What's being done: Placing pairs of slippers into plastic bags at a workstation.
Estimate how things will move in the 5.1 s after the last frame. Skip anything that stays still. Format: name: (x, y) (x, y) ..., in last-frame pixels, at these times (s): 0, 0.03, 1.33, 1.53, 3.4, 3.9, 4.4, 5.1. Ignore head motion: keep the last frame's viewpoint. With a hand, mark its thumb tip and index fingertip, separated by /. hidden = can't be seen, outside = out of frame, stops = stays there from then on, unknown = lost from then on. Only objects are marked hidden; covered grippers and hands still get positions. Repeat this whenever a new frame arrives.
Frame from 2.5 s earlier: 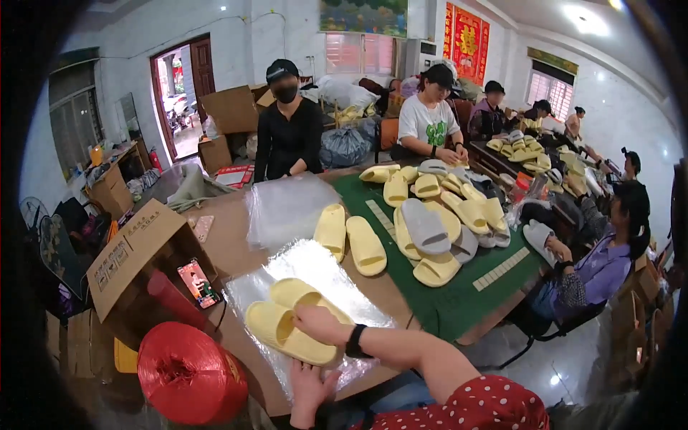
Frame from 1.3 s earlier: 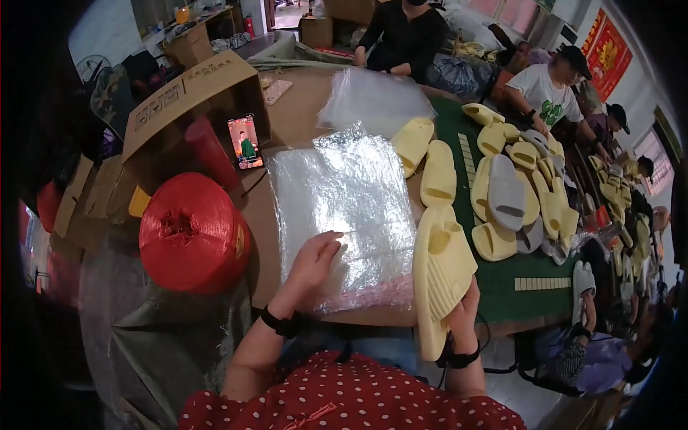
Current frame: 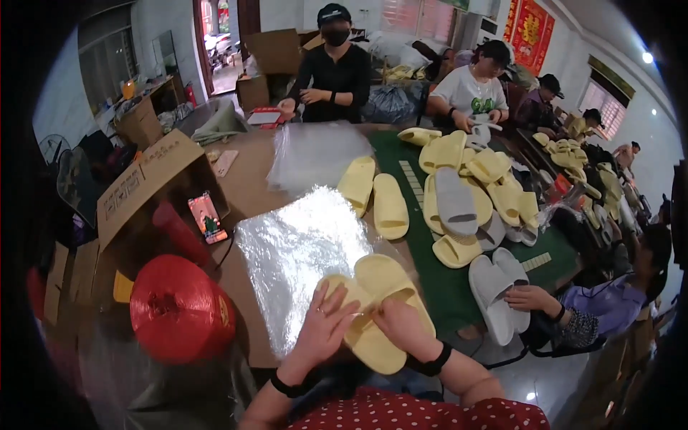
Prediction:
pair of yellow slippers: (378, 312) (376, 312) (331, 265) (320, 264) (182, 410) hidden hidden hidden
clear plastic bag: (306, 267) (310, 264) (324, 275) (319, 274) (186, 411) hidden hidden hidden
left hand: (347, 318)/(356, 303) (351, 320)/(360, 305) (287, 312)/(281, 303) (289, 310)/(280, 301) (212, 426)/(200, 423) (229, 357)/(212, 344) (306, 334)/(298, 311) (304, 337)/(295, 313)
right hand: (374, 318)/(384, 315) (373, 316)/(383, 314) (366, 284)/(367, 274) (339, 310)/(351, 278) (337, 325)/(335, 308) (436, 288)/(446, 275) (497, 301)/(515, 290) (497, 290)/(501, 273)

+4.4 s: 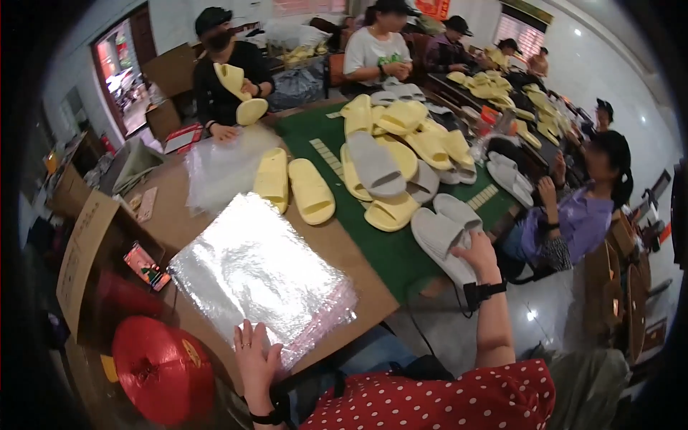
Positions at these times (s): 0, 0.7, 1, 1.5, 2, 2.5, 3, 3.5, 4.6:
pair of grey slippers: (449, 236) (449, 234) (260, 312) (314, 261) (356, 264) (357, 284) (332, 322) (291, 306) (252, 290)
clear plastic bag: (263, 279) (263, 279) (263, 279) (263, 279) (263, 279) (238, 298) (228, 306) (225, 317) (223, 324)
left hand: (278, 346)/(261, 326) (278, 348)/(261, 328) (278, 344)/(263, 327) (292, 348)/(266, 326) (289, 326)/(266, 307) (280, 323)/(269, 310) (278, 317)/(276, 308) (268, 326)/(266, 317) (271, 346)/(271, 341)
right hand: (458, 250)/(473, 234) (451, 244)/(449, 224) (279, 313)/(274, 301) (320, 258)/(328, 253) (376, 260)/(375, 253) (382, 284)/(375, 271) (349, 322)/(352, 310) (304, 305)/(310, 296) (329, 392)/(325, 372)

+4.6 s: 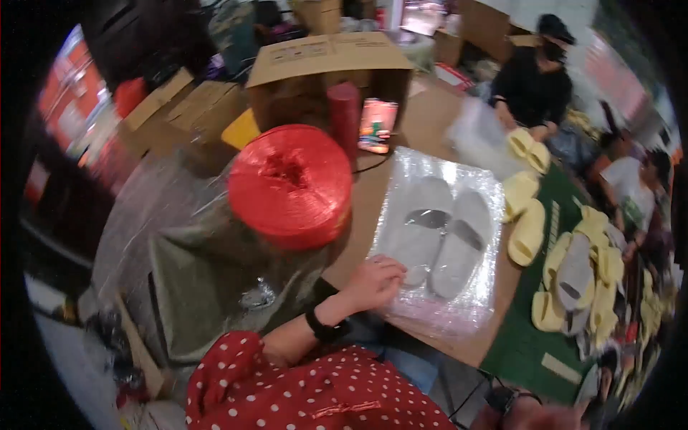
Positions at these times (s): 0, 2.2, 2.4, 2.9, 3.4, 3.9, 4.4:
pair of grey slippers: (439, 236) (443, 236) (444, 236) (450, 234) (449, 241) (452, 244) (240, 168)
clear plastic bag: (437, 243) (450, 244) (448, 242) (454, 244) (452, 249) (455, 253) (244, 176)
left hand: (395, 281)/(399, 279) (398, 264)/(382, 238) (405, 264)/(391, 233) (406, 261)/(392, 228) (400, 268)/(377, 229) (397, 261)/(403, 253) (262, 272)/(258, 261)
right hand: (454, 375)/(462, 358) (435, 291)/(462, 272) (442, 291)/(471, 271) (455, 289)/(469, 277) (465, 294)/(463, 281) (470, 306)/(482, 290) (433, 306)/(452, 277)

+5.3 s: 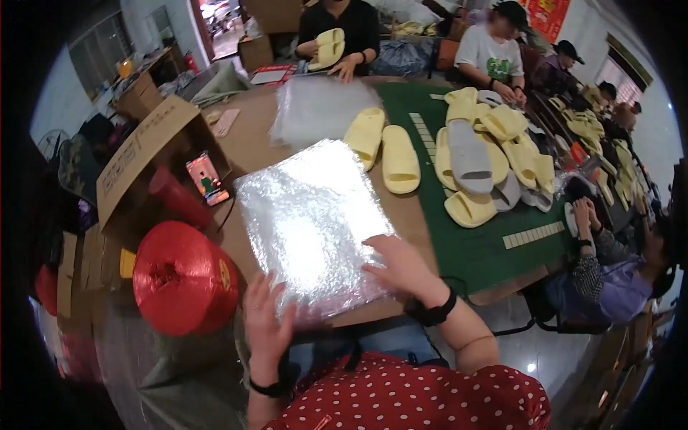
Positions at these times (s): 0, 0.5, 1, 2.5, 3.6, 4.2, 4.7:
pair of grey slippers: (476, 162) (476, 162) (482, 137) (439, 214) (337, 231) (338, 220) (421, 225)
left hand: (289, 305)/(283, 286) (324, 295)/(314, 273) (326, 295)/(315, 274) (326, 296)/(316, 273) (328, 294)/(315, 271) (329, 295)/(317, 272) (331, 303)/(319, 272)
right hand: (366, 268)/(367, 243) (488, 154)/(491, 130) (480, 152)/(491, 139) (440, 205)/(448, 204) (337, 239)/(350, 216) (333, 216)/(346, 216) (424, 225)/(427, 231)

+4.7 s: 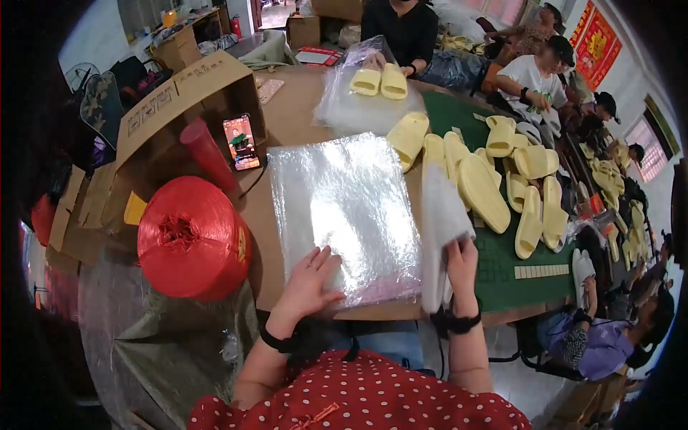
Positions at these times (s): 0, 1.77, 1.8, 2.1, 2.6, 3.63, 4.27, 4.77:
pair of grey slippers: (443, 236) (346, 223) (347, 221) (351, 219) (351, 217) (343, 216) (115, 373) (206, 342)
clear plastic bag: (346, 220) (347, 237) (348, 234) (352, 232) (350, 229) (342, 227) (119, 376) (209, 345)
left hand: (342, 294)/(337, 261) (343, 301)/(342, 269) (342, 303)/(340, 270) (295, 263)/(271, 238) (331, 259)/(304, 241) (341, 292)/(338, 262) (147, 351)/(138, 342) (191, 360)/(182, 367)
right hand: (449, 237)/(449, 243) (447, 336)/(440, 307) (494, 340)/(489, 308) (547, 284)/(546, 283) (375, 263)/(389, 239) (373, 274)/(371, 263) (359, 274)/(362, 254) (363, 276)/(366, 254)

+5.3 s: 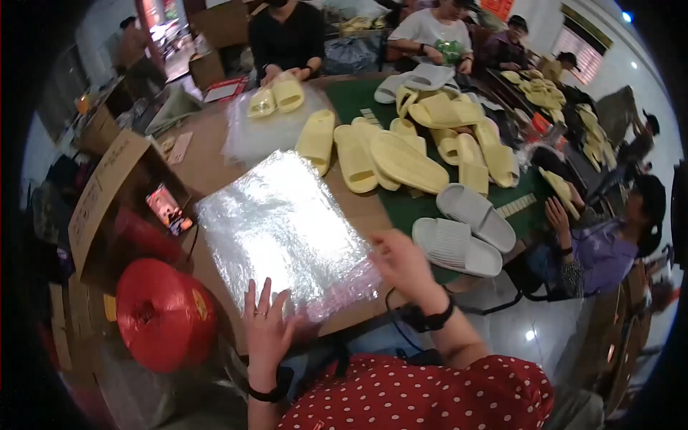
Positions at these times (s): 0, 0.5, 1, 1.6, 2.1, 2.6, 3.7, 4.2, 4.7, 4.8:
pair of grey slippers: (464, 231) (463, 231) (455, 213) (303, 257) (339, 237) (340, 238) (339, 237) (344, 240) (340, 241) (338, 239)
left hand: (288, 318)/(279, 297) (299, 313)/(282, 288) (299, 311)/(284, 287) (300, 308)/(284, 285) (303, 311)/(287, 285) (296, 307)/(281, 280) (305, 308)/(287, 283) (313, 313)/(295, 288) (310, 316)/(291, 289) (302, 313)/(285, 286)
right hand: (375, 259)/(375, 238) (468, 245)/(474, 235) (467, 225)/(470, 209) (301, 264)/(309, 255) (340, 241)/(351, 224) (521, 235)/(525, 220) (336, 242)/(351, 234) (346, 248)/(360, 238) (342, 248)/(356, 235) (343, 241)/(355, 224)

